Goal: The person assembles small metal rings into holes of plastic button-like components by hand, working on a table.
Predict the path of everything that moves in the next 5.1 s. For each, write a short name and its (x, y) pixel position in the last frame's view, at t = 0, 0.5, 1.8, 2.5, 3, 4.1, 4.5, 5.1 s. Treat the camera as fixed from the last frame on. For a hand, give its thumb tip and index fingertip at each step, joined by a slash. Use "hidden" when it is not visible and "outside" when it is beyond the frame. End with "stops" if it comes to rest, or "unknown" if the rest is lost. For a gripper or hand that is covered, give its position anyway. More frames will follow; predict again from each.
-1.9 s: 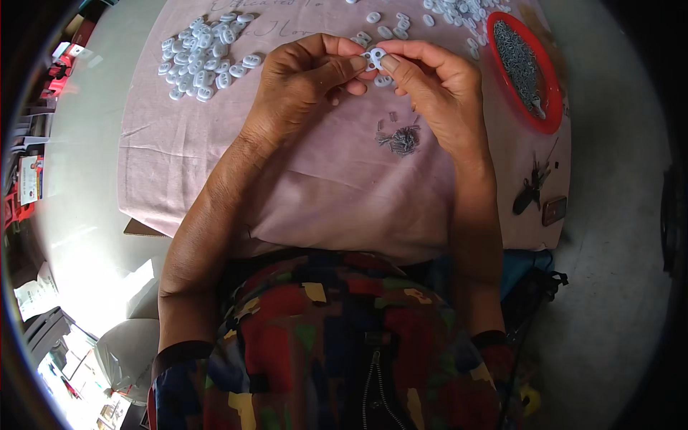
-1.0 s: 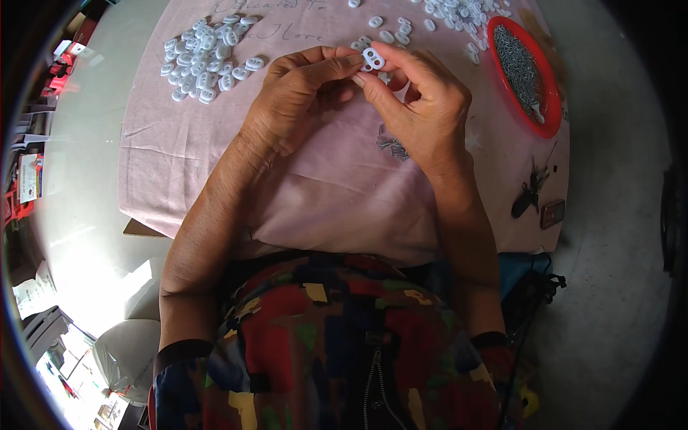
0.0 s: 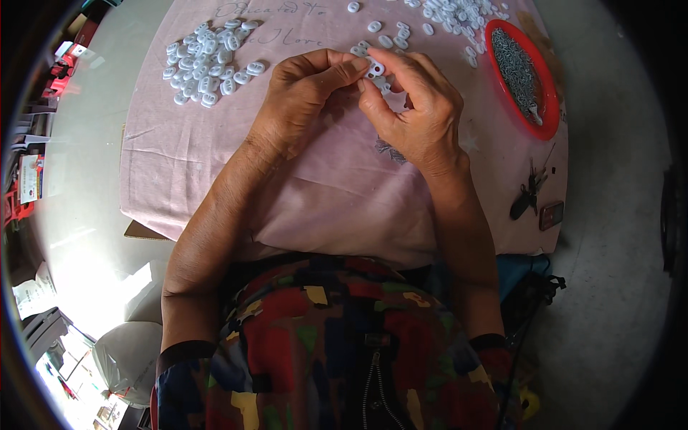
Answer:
white oval two-hole cord lock: (375, 68) (377, 70) (372, 85) (364, 95) (361, 101) (362, 90) (366, 87) hidden
left hand: (359, 65)/(364, 70) (360, 59)/(367, 69) (360, 73)/(365, 80) (359, 85)/(356, 91) (355, 92)/(354, 97) (356, 82)/(356, 87) (355, 80)/(358, 83) (223, 48)/(216, 45)
right hand: (372, 81)/(375, 52) (371, 80)/(374, 49) (357, 97)/(376, 75) (350, 103)/(377, 97) (349, 110)/(375, 102) (357, 105)/(372, 82) (363, 100)/(371, 73) (421, 81)/(428, 80)

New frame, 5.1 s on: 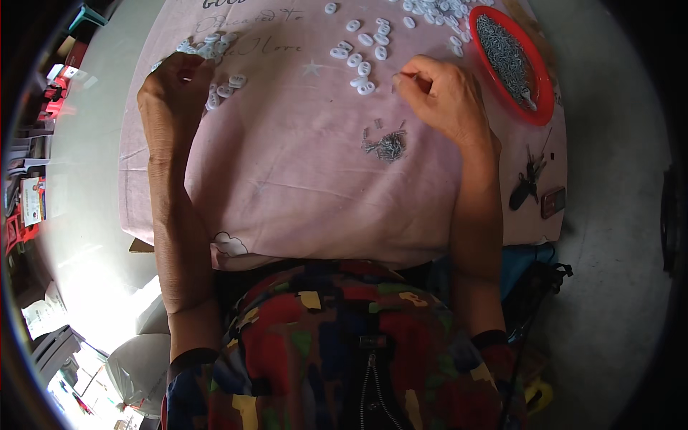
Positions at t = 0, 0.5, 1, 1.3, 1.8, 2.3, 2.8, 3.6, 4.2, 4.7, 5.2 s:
white oval two-hole plastic shell: (358, 82) (358, 82) (358, 82) (358, 82) (358, 82) (358, 82) (358, 82) (358, 82) (358, 82) (358, 82) (349, 97)
small white plastic insert: hidden hidden hidden hidden (348, 68) (346, 73) (346, 75) (344, 78) (349, 79) (354, 77) (331, 66)
small metal spring: hidden hidden hidden (381, 63) (354, 74) (354, 79) (353, 80) (351, 73) (354, 74) stops
left hand: (205, 63)/(198, 61) (368, 94)/(372, 85) (342, 48)/(343, 42) (346, 43)/(344, 37) (335, 74)/(342, 62) (333, 81)/(342, 69) (335, 83)/(339, 72) (333, 74)/(341, 70) (340, 77)/(346, 75) (343, 74)/(344, 67) (322, 61)/(329, 57)
right hand: (406, 76)/(412, 75) (405, 83)/(408, 79) (393, 77)/(397, 71) (388, 68)/(391, 65) (367, 77)/(366, 74) (363, 82)/(366, 77) (363, 81)/(366, 75) (362, 78)/(364, 69) (361, 76)/(364, 73) (378, 60)/(361, 54) (363, 97)/(356, 82)

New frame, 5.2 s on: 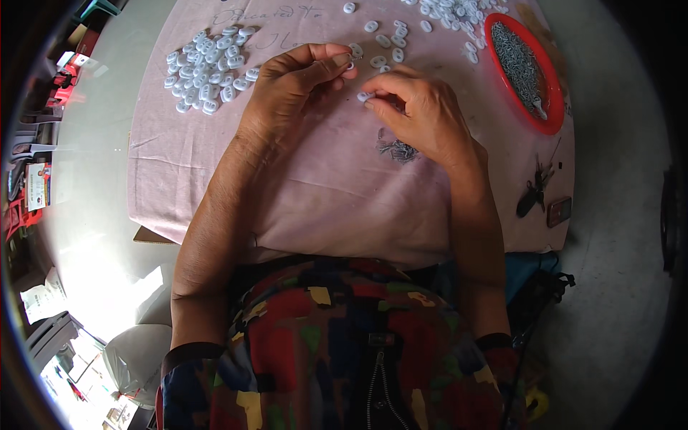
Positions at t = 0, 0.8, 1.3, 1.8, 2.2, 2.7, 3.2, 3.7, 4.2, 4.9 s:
white oval two-hole plastic shell: (365, 96) (384, 66) (377, 66) (378, 67) (380, 67) (379, 68) (378, 68) (377, 67) (371, 68) (374, 62)
small white plastic insert: (349, 64) (358, 72) (360, 74) (361, 76) hidden hidden hidden (368, 74) (363, 75) (364, 68)
left hand: (341, 59)/(347, 55) (351, 65)/(355, 60) (355, 69)/(357, 62) (354, 70)/(357, 65) (354, 70)/(358, 63) (353, 70)/(357, 64) (360, 73)/(364, 67) (357, 68)/(361, 66) (354, 66)/(357, 66) (349, 64)/(356, 61)
right hand: (379, 96)/(372, 82) (393, 69)/(387, 52) (388, 70)/(380, 51) (389, 71)/(378, 52) (390, 70)/(379, 53) (388, 70)/(380, 54) (388, 73)/(378, 55) (389, 72)/(380, 54) (382, 73)/(374, 53) (384, 72)/(378, 46)

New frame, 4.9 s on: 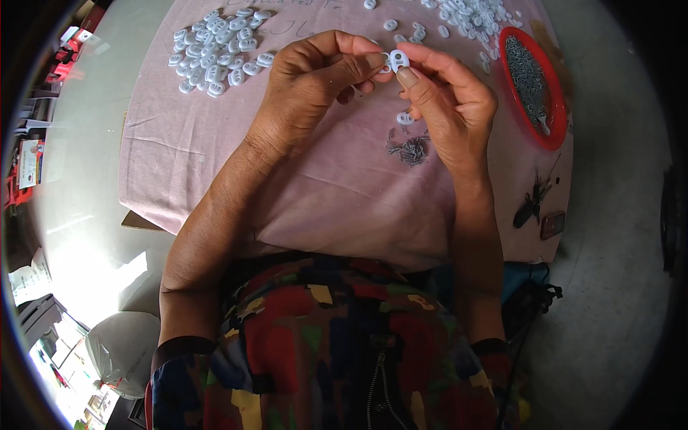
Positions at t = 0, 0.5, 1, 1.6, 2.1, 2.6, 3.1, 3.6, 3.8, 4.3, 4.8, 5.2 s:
white oval two-hole plastic shell: (399, 61) (394, 61) (387, 62) (394, 75) (397, 74) (393, 71) (387, 80) (381, 88) (381, 88) (381, 88) (399, 69) (403, 62)
small white plastic insert: (385, 66) (385, 70) (379, 72) (385, 82) (393, 83) (386, 85) (379, 87) (382, 77) (384, 73) (372, 67) (373, 71) (379, 76)
left hand: (371, 59)/(378, 58) (371, 60)/(377, 59) (363, 63)/(372, 67) (377, 69)/(384, 77) (376, 71)/(385, 79) (377, 79)/(381, 81) (375, 77)/(376, 82) (379, 80)/(380, 83) (382, 81)/(385, 81) (367, 65)/(374, 71) (369, 77)/(376, 78) (377, 82)/(382, 84)
right hand: (406, 73)/(403, 46) (403, 72)/(398, 44) (381, 85)/(388, 46) (388, 88)/(393, 54) (385, 91)/(393, 52) (403, 77)/(392, 51) (395, 82)/(387, 65) (393, 81)/(389, 73) (397, 73)/(394, 68) (391, 81)/(391, 66) (399, 80)/(398, 65) (411, 72)/(403, 52)

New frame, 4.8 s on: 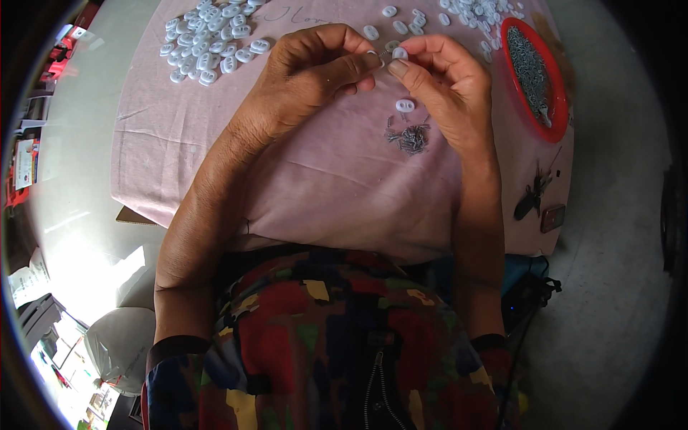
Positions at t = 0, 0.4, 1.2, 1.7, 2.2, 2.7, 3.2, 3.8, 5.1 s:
white oval two-hole plastic shell: (400, 55) (405, 47) (396, 49) (395, 49) (386, 54) (387, 53) (387, 58) (388, 68) (393, 64)
small white plastic insert: (373, 56) (379, 61) (375, 60) (375, 61) (378, 63) (381, 66) (381, 67) (378, 73) (389, 72)
left hand: (369, 62)/(376, 63) (377, 67)/(382, 70) (375, 66)/(376, 72) (377, 66)/(378, 74) (375, 64)/(378, 71) (376, 55)/(381, 67) (369, 56)/(375, 68) (376, 49)/(378, 67) (380, 56)/(384, 71)
right hand: (400, 66)/(399, 50) (413, 58)/(404, 37) (406, 60)/(400, 36) (405, 60)/(399, 42) (399, 63)/(392, 41) (398, 65)/(391, 41) (379, 79)/(390, 48) (381, 88)/(393, 58) (382, 78)/(383, 37)

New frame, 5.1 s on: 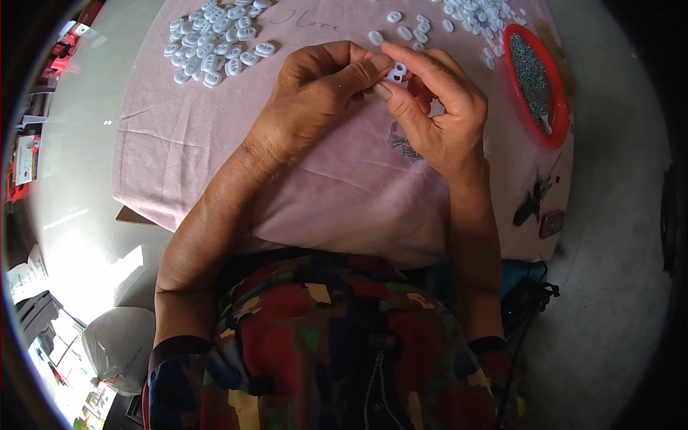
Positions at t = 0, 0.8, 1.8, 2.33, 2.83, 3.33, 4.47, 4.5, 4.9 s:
white oval two-hole plastic shell: (397, 71) (388, 91) (377, 100) (375, 105) (375, 105) (372, 109) stops
small white plastic insert: (392, 78) (383, 95) (371, 104) (370, 107) (369, 110) hidden hidden hidden hidden
left hand: (384, 63)/(387, 77) (383, 78)/(377, 89) (378, 86)/(368, 101) (375, 95)/(372, 103) (378, 91)/(365, 106) (373, 99)/(367, 107) (374, 98)/(364, 110) stops
right hand: (386, 85)/(388, 44) (374, 103)/(394, 85) (367, 111)/(393, 102) (362, 114)/(388, 107) (361, 115)/(387, 106) (356, 117)/(385, 111) (360, 114)/(384, 106) stops

